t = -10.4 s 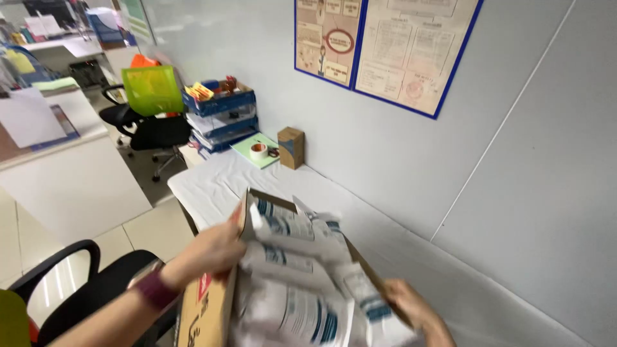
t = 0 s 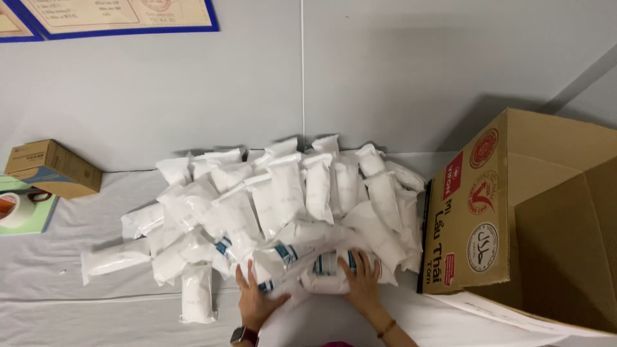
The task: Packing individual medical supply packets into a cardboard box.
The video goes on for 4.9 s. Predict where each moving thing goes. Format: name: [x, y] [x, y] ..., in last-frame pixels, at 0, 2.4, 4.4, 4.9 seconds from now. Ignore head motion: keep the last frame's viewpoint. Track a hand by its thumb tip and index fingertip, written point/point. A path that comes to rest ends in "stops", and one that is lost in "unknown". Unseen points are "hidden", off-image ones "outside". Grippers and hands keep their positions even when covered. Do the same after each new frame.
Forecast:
right hand: [333, 307]/[338, 266] outside unknown

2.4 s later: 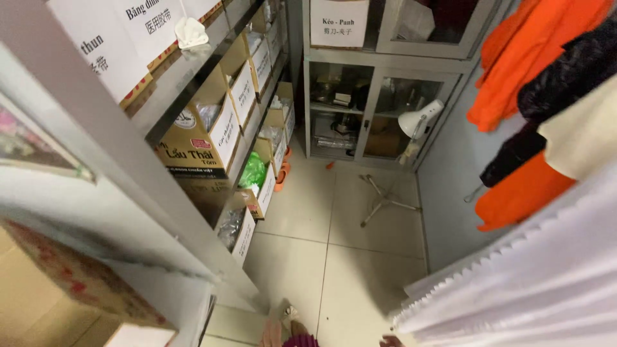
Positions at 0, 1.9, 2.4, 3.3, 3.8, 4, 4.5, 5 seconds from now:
white wiping cloth: [191, 34] hidden outside outside outside outside outside outside

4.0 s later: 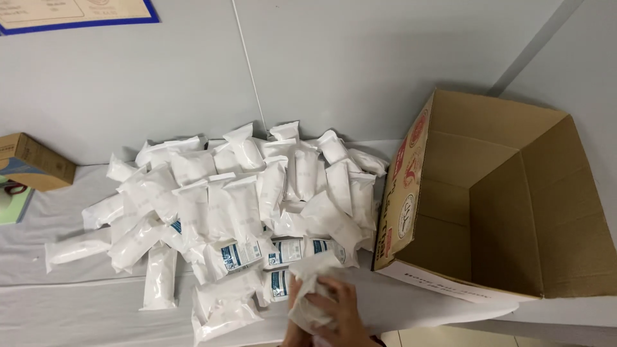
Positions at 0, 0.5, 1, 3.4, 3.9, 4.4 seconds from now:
white wiping cloth: [316, 302] [309, 289] [315, 260] hidden hidden [292, 293]
white packet with blue label: [313, 273] [299, 280] [311, 290] [375, 278] [423, 186] [396, 185]
left hand: [303, 285]/[289, 273] [290, 271]/[292, 260] [324, 294]/[295, 270] unknown
right hand: [317, 318]/[317, 291] [310, 287]/[308, 264] [319, 261]/[312, 255] [408, 313]/[408, 278] [421, 188]/[431, 182] [392, 183]/[400, 192]

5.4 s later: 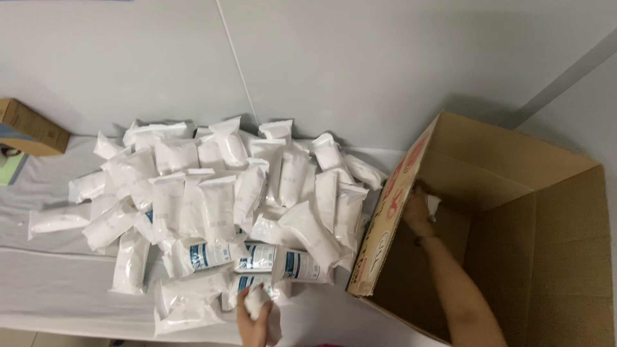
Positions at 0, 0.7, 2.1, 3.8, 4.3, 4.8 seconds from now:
white wiping cloth: [260, 308] [259, 273] [287, 307] hidden [243, 284] [247, 273]
white packet with blue label: [426, 205] [416, 215] stops
white packet with blue label: [304, 266] [304, 266] [293, 255] hidden [340, 282] [439, 203]
left hand: [271, 303]/[253, 287] [261, 282]/[255, 265] [301, 332]/[306, 302] unknown
right hand: [399, 203]/[400, 190] outside/[310, 321] [302, 265]/[278, 269] unknown

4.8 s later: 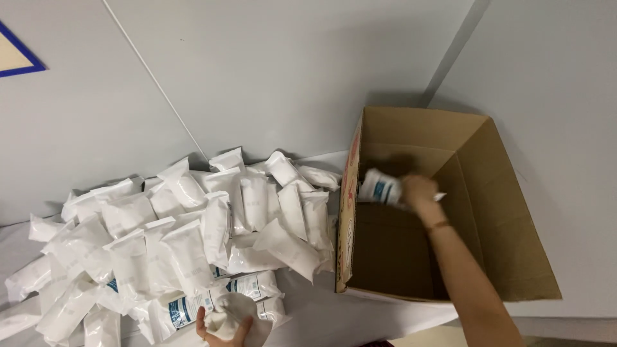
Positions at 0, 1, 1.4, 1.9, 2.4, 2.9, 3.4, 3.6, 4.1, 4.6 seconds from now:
white wiping cloth: [234, 318] outside [241, 339] [249, 345] outside outside [240, 308] [221, 310] [217, 316] [232, 345]
white packet with blue label: [388, 190] [373, 225] stops
white packet with blue label: [287, 248] [287, 248] [287, 248] [287, 248] [278, 253] [266, 297] [274, 319] [264, 333] [262, 325] [228, 317]
left hand: [249, 345]/[208, 333] outside outside/[229, 343] outside/[255, 331] outside [213, 341]/[215, 331] [268, 314]/[241, 293] [224, 302]/[205, 283] [226, 310]/[201, 298] [202, 328]/[207, 310]
right hand: [403, 201]/[409, 191] [382, 158]/[381, 154] outside/[234, 319] [248, 328]/[244, 328] [285, 278]/[286, 243] [287, 289]/[264, 302] [280, 310]/[261, 305] [267, 310]/[252, 306] [266, 309]/[259, 297] outside/[240, 296]

